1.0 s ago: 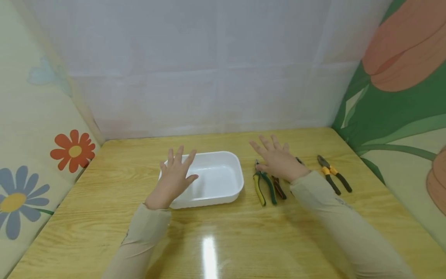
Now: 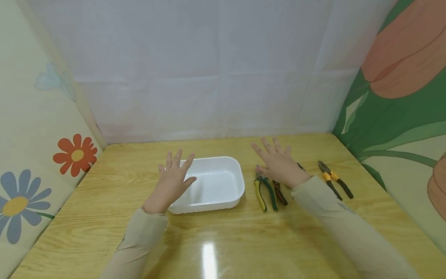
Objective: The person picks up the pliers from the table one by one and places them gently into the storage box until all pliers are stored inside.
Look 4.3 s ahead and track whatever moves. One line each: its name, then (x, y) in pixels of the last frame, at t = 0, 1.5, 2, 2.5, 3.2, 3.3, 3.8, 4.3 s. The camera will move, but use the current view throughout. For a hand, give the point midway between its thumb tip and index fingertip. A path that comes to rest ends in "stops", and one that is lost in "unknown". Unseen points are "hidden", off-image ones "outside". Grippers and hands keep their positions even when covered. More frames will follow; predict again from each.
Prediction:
left hand: (197, 167) (196, 167) (194, 168) (187, 169) (171, 169) (169, 169) (164, 173) (166, 176)
right hand: (258, 156) (264, 157) (266, 157) (275, 158) (288, 160) (290, 160) (299, 162) (309, 165)

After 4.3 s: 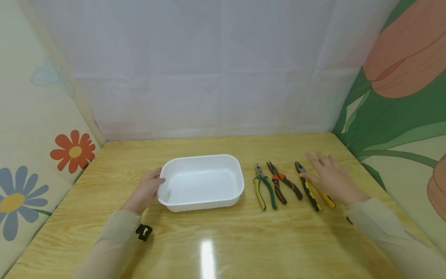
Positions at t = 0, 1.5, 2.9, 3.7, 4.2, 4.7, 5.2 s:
orange and black pliers: (334, 176) (334, 176) (331, 177) (333, 176) (334, 174) (326, 169) (320, 168)
right hand: (309, 164) (328, 170) (331, 177) (336, 176) (336, 173) (328, 169) (320, 169)

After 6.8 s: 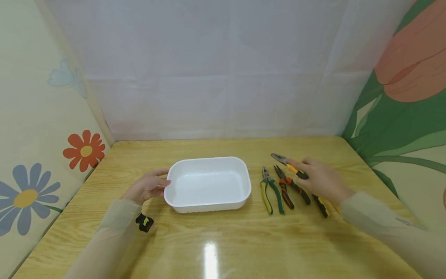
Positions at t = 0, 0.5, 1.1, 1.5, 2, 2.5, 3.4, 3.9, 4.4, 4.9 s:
orange and black pliers: (295, 170) (283, 170) (267, 170) (254, 172) (245, 174) (231, 176) (214, 181) (209, 181) (201, 186) (200, 186)
right hand: (296, 170) (284, 169) (267, 170) (255, 173) (246, 174) (234, 178) (214, 184) (210, 185) (202, 191) (200, 191)

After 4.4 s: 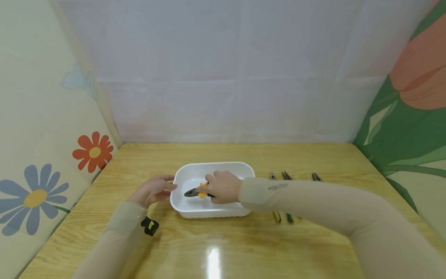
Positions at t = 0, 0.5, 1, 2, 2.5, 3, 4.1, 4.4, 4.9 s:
right hand: (207, 196) (205, 196) (204, 196) (211, 194) (226, 186) (241, 180) (281, 172) (293, 175) (306, 179)

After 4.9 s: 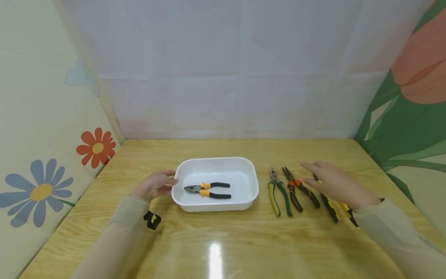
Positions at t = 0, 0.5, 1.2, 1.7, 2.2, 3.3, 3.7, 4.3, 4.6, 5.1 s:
yellow and black pliers: (331, 197) (331, 197) (331, 197) (331, 197) (330, 193) (330, 193) (330, 193) (333, 191) (333, 189) (325, 180)
right hand: (306, 174) (320, 177) (330, 184) (333, 188) (332, 194) (333, 195) (335, 194) (340, 192) (341, 190) (333, 185)

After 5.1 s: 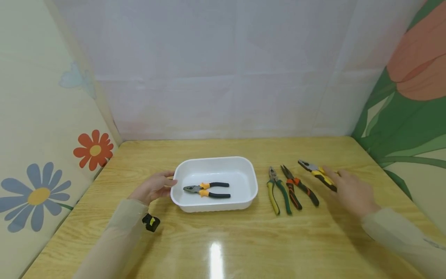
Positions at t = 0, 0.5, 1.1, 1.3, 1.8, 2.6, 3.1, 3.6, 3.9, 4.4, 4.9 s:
yellow and black pliers: (323, 177) (311, 175) (293, 176) (289, 177) (275, 177) (257, 171) (246, 166) (238, 165) (235, 165) (228, 166) (223, 167)
right hand: (332, 183) (319, 180) (301, 179) (297, 180) (282, 178) (263, 174) (252, 169) (243, 168) (240, 167) (233, 166) (227, 168)

